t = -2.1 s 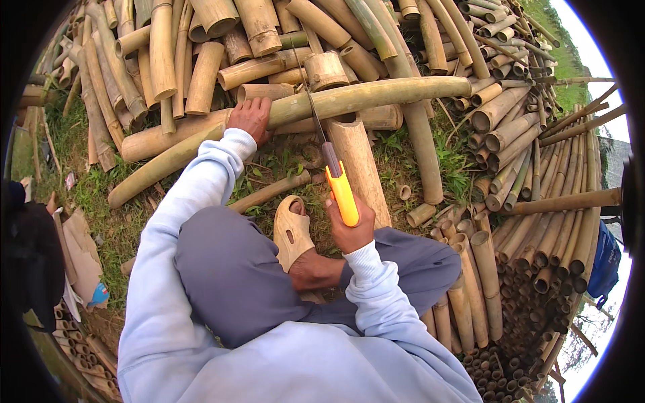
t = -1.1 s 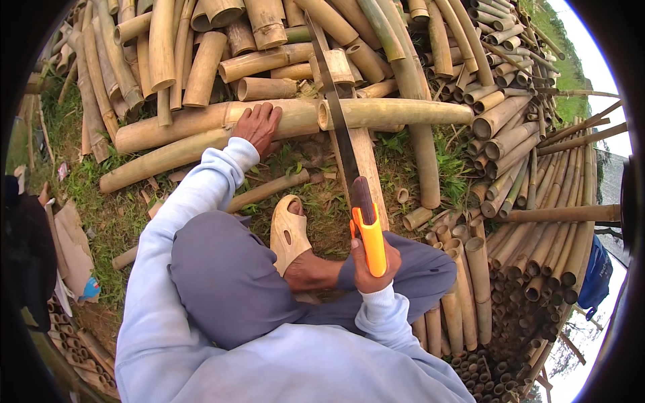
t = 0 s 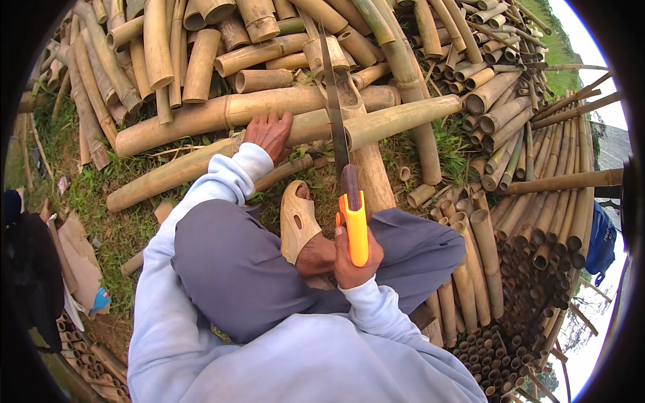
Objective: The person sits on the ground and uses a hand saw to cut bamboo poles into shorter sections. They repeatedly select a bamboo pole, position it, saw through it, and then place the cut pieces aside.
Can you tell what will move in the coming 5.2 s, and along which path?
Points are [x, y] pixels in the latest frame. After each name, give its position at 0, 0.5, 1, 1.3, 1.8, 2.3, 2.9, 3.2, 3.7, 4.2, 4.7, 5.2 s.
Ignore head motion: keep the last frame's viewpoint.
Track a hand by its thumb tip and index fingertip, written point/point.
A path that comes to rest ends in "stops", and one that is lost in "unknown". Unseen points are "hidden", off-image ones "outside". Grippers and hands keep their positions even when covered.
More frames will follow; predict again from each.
hand saw with orange handle: [342, 156] [335, 169] [358, 116] [413, 141] [320, 71] [293, 108] stops
long cut bamboo section: [217, 157] [206, 170] [208, 168] [205, 162] [185, 107] [387, 78] [471, 242] [474, 258] [482, 257] [489, 263] stops
short tapered bamboo offcut: [403, 118] [403, 118] [403, 118] [403, 118] [403, 118] [403, 118] [403, 118] [403, 118] [403, 118] [422, 202] [428, 194] hidden
left hand: [283, 148]/[282, 120] [283, 143]/[273, 117] [282, 148]/[273, 122] [278, 144]/[269, 118] [235, 101]/[223, 64] [424, 115]/[437, 68] [481, 129]/[545, 108] [200, 47]/outside [209, 247]/[194, 217] [208, 250]/[199, 223] [224, 245]/[212, 223] [224, 232]/[215, 209]
right hand: [338, 228]/[344, 230] [332, 241]/[339, 236] [342, 192]/[347, 182] [399, 218]/[400, 216] [342, 142]/[346, 138] [248, 166]/[297, 109] [507, 287]/[501, 282] [500, 286]/[488, 285] [497, 243]/[500, 245] [395, 184]/[432, 199] [404, 192]/[446, 194] unknown

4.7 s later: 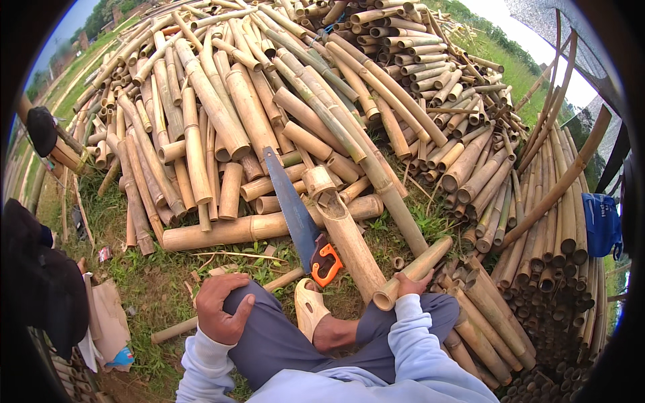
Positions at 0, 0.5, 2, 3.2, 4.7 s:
short tapered bamboo offcut: [414, 272] [367, 56] hidden hidden hidden
pale tan bamboo pole: [355, 123] hidden [356, 123] [373, 132] hidden
right hand: [396, 276]/[435, 268] [361, 17]/[404, 4] [380, 170]/[391, 172] [379, 162]/[385, 167] [374, 167]/[379, 163]

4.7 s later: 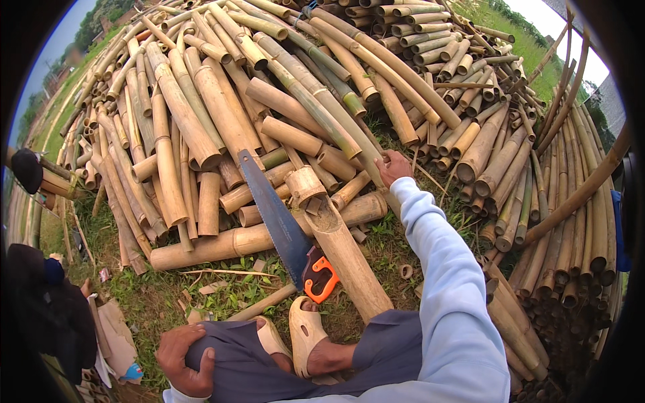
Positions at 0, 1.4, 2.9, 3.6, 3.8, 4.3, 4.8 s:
green bamboo pole: [314, 106] [298, 204] [211, 322] outside hidden hidden hidden
left hand: [211, 351]/[201, 335] [201, 356]/[195, 341] [214, 391]/[193, 368] [214, 378]/[192, 353] [212, 380]/[184, 350] [197, 354]/[191, 320] [247, 370]/[240, 332]
right hand: [376, 160]/[383, 154] [412, 268]/[412, 246] [300, 306]/[292, 289] [162, 24]/outside [189, 295]/[157, 271] [485, 342]/[487, 327] [504, 352]/[483, 343]

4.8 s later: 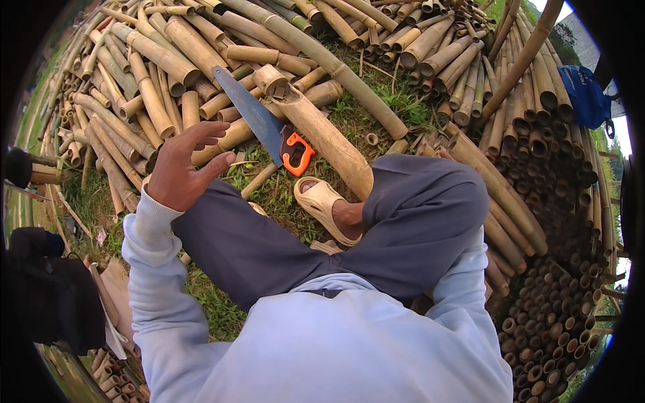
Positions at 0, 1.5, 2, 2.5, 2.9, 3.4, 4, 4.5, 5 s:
thick curved tan bamboo pole: [368, 10] outside [332, 0] outside [332, 7] [356, 57] [354, 54] [322, 27] [235, 143]
slender curved tan bamboo pole: [350, 12] [350, 12] [318, 8] [302, 3] [320, 7] [347, 55] [297, 45] stops
left hand: [232, 157]/[225, 127] [330, 123]/[327, 107] [324, 124]/[321, 109] [324, 123]/[321, 108] [329, 122]/[325, 109] [269, 99]/[273, 79] [163, 195]/[177, 199] [172, 219]/[171, 217] [221, 204]/[212, 193]
right hand: [480, 170]/[454, 161] [400, 28]/[415, 39] [371, 31]/[381, 39] [356, 28]/[370, 42] [377, 51]/[390, 62] [407, 129]/[406, 141] [382, 101]/[390, 105] [411, 101]/[418, 85] [281, 109]/[263, 93]

